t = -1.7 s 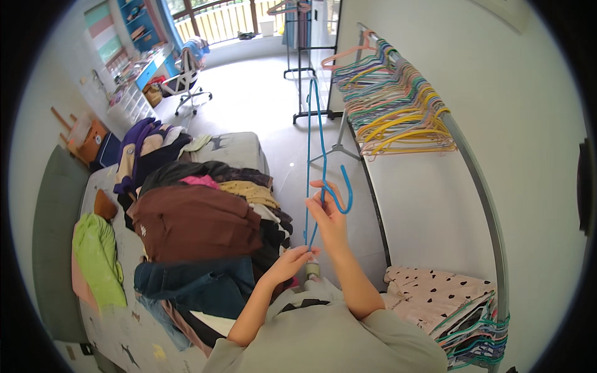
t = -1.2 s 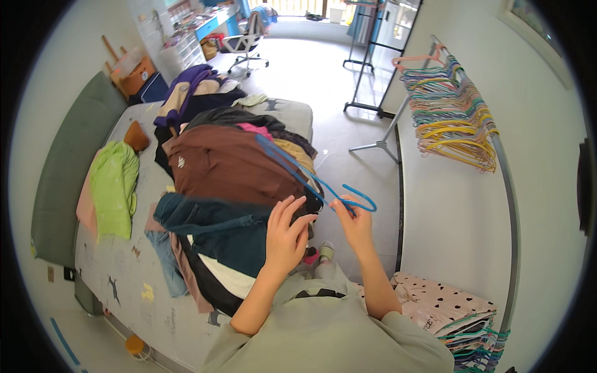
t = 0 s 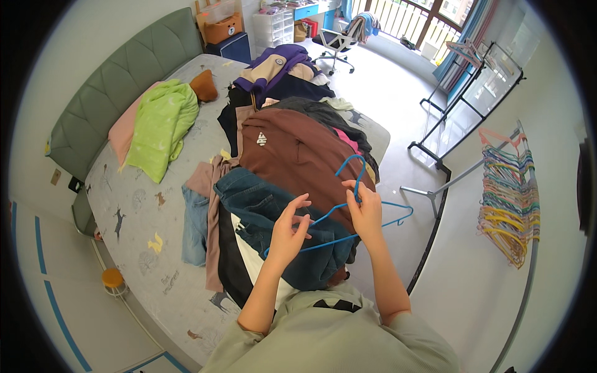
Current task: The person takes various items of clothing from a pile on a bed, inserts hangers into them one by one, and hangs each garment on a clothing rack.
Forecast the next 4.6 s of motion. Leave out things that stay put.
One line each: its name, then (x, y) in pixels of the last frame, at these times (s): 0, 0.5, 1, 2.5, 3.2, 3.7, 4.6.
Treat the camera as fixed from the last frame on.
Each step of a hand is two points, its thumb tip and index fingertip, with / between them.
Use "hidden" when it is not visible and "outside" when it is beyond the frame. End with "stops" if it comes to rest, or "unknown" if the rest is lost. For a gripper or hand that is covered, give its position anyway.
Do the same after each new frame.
blue plastic hanger: (343, 222) (324, 191) (323, 199) (336, 227) (347, 243) (365, 258) (395, 280)
brown sweatshirt with white lettering: (297, 163) (297, 163) (296, 159) (311, 184) (318, 190) (324, 198) (350, 212)
left hand: (309, 217)/(307, 196) (296, 183)/(281, 171) (304, 161)/(295, 157) (289, 193)/(286, 194) (340, 235)/(339, 210) (290, 218)/(294, 202) (319, 215)/(324, 205)
right hand: (349, 192)/(347, 186) (305, 171)/(310, 164) (320, 183)/(323, 181) (338, 208)/(336, 201) (341, 237)/(349, 220) (376, 244)/(382, 246) (415, 268)/(418, 273)

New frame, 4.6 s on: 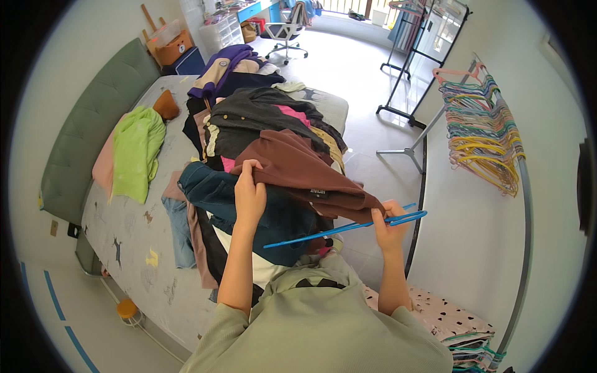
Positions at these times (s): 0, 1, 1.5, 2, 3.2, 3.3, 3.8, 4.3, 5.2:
blue plastic hanger: (353, 226) (446, 246) (455, 249) (436, 250) (425, 242) (425, 236) (456, 206) (472, 206) (444, 240)
brown sweatshirt with white lettering: (303, 175) (441, 218) (454, 230) (425, 230) (396, 201) (397, 199) (391, 189) (391, 207) (382, 225)
left hand: (258, 177)/(259, 166) (467, 197)/(470, 189) (443, 177)/(445, 170) (407, 178)/(409, 177) (384, 138)/(387, 142) (390, 140)/(391, 143) (398, 155)/(395, 154) (402, 171)/(400, 170) (395, 190)/(392, 188)
right hand: (371, 208)/(377, 213) (483, 248)/(478, 254) (488, 255)/(484, 261) (472, 246)/(468, 253) (437, 220)/(438, 223) (438, 217)/(438, 219) (467, 197)/(468, 201) (486, 204)/(488, 209) (458, 236)/(458, 242)

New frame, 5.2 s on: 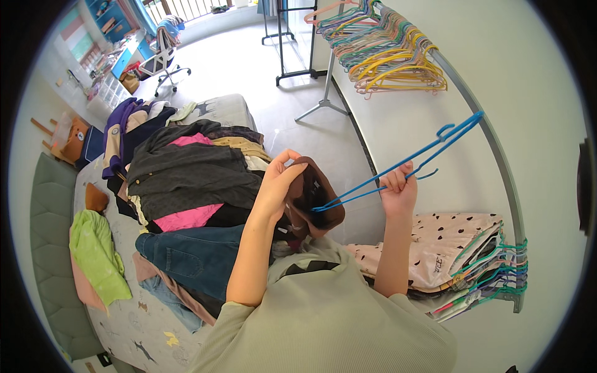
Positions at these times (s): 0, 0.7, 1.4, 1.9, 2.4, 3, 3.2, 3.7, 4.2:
blue plastic hanger: (392, 175) (344, 161) (357, 132) (364, 117) (373, 127) (379, 161) (371, 172) (357, 177) (355, 179)
brown sweatshirt with white lettering: (312, 203) (321, 185) (341, 161) (355, 159) (359, 174) (354, 197) (346, 203) (333, 204) (336, 187)
left hand: (305, 162)/(301, 162) (300, 124)/(298, 123) (304, 120)/(297, 121) (295, 131)/(297, 118) (311, 137)/(310, 133) (301, 166)/(298, 160) (296, 168)/(291, 162) (273, 168)/(267, 152) (338, 231)/(336, 203)
right hand: (404, 163)/(408, 169) (379, 161)/(375, 162) (385, 126)/(378, 127) (380, 110)/(373, 115) (378, 111)/(372, 121) (389, 149)/(388, 146) (387, 170)/(386, 174) (379, 172)/(364, 185) (376, 160)/(367, 151)

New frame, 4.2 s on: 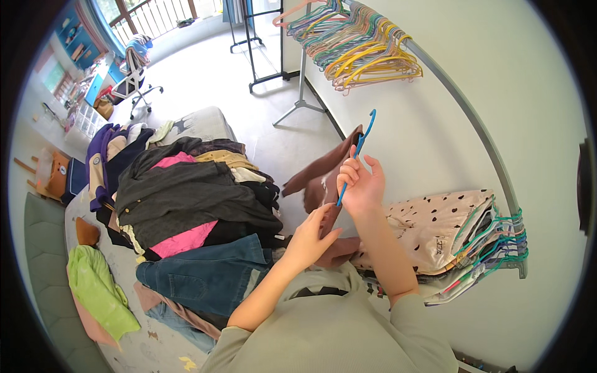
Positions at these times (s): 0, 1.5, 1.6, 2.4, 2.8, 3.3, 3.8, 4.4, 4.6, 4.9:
blue plastic hanger: (348, 177) (470, 201) (473, 201) (485, 222) (491, 222) (486, 218) stops
brown sweatshirt with white lettering: (326, 186) (431, 195) (433, 195) (437, 207) (435, 209) (432, 220) stops
left hand: (338, 231)/(331, 204) (430, 233)/(429, 233) (433, 232)/(433, 232) (433, 259)/(435, 248) (433, 268)/(434, 257) (426, 251)/(429, 245) (398, 215)/(399, 210) (348, 194)/(352, 186) (327, 187)/(331, 174) (295, 170)/(296, 158)
right hand: (365, 155)/(354, 148) (476, 213)/(464, 192) (480, 213)/(467, 192) (479, 232)/(485, 223) (477, 236)/(482, 223) (464, 236)/(473, 217) (413, 215)/(424, 186) (362, 195)/(373, 172) (350, 178)/(358, 157) (338, 143)/(344, 124)

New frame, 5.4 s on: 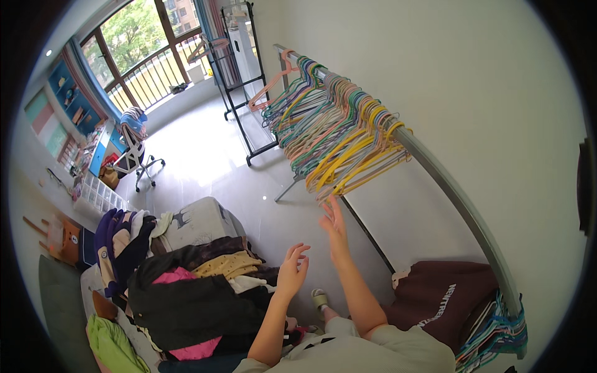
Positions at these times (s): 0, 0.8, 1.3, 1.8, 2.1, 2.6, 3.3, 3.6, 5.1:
pale pink plastic hanger: hidden (366, 170) (365, 167) (355, 174) (337, 187) (305, 245) (265, 325) (258, 353) (216, 333)
left hand: (306, 259)/(308, 248) (321, 217)/(323, 198) (315, 222)/(323, 205) (299, 242)/(306, 227) (287, 265)/(290, 251) (296, 316)/(302, 307) (293, 356)/(289, 344) outside/(231, 367) (191, 348)/(189, 347)
right hand: (320, 222)/(332, 197) (342, 195)/(359, 180) (338, 193)/(358, 175) (320, 217)/(341, 187) (304, 242)/(324, 207) (294, 292)/(302, 257) (276, 330)/(272, 318) (257, 346)/(261, 342) (196, 320)/(193, 312)

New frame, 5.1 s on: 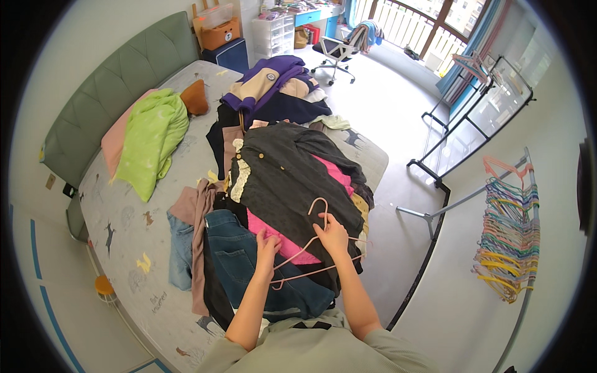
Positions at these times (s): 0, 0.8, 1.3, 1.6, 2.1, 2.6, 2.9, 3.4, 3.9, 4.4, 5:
pale pink plastic hanger: (317, 254) (318, 285) (320, 310) (326, 301) (306, 277) (287, 231) (289, 228) (292, 234) (362, 266) (392, 304) (415, 338)
dark gray cardigan with cream lace collar: (294, 182) (298, 198) (306, 225) (307, 229) (309, 212) (310, 225) (308, 224) (315, 241) (345, 258) (365, 286) (399, 317)
left hand: (274, 236)/(265, 228) (286, 210)/(266, 202) (326, 288)/(333, 282) (291, 264)/(289, 263) (288, 273)/(279, 271) (296, 283)/(292, 272) (297, 287)/(296, 276) (299, 298)/(296, 279) (296, 294)/(302, 286) (324, 276)/(326, 268) (405, 275)/(408, 267)
right hand: (317, 226)/(322, 218) (310, 281)/(316, 278) (323, 293)/(323, 295) (333, 276)/(329, 275) (288, 245)/(279, 229) (270, 210)/(264, 197) (266, 210)/(264, 200) (291, 187)/(300, 182) (404, 238)/(403, 235) (435, 298)/(432, 297) (455, 337)/(453, 336)

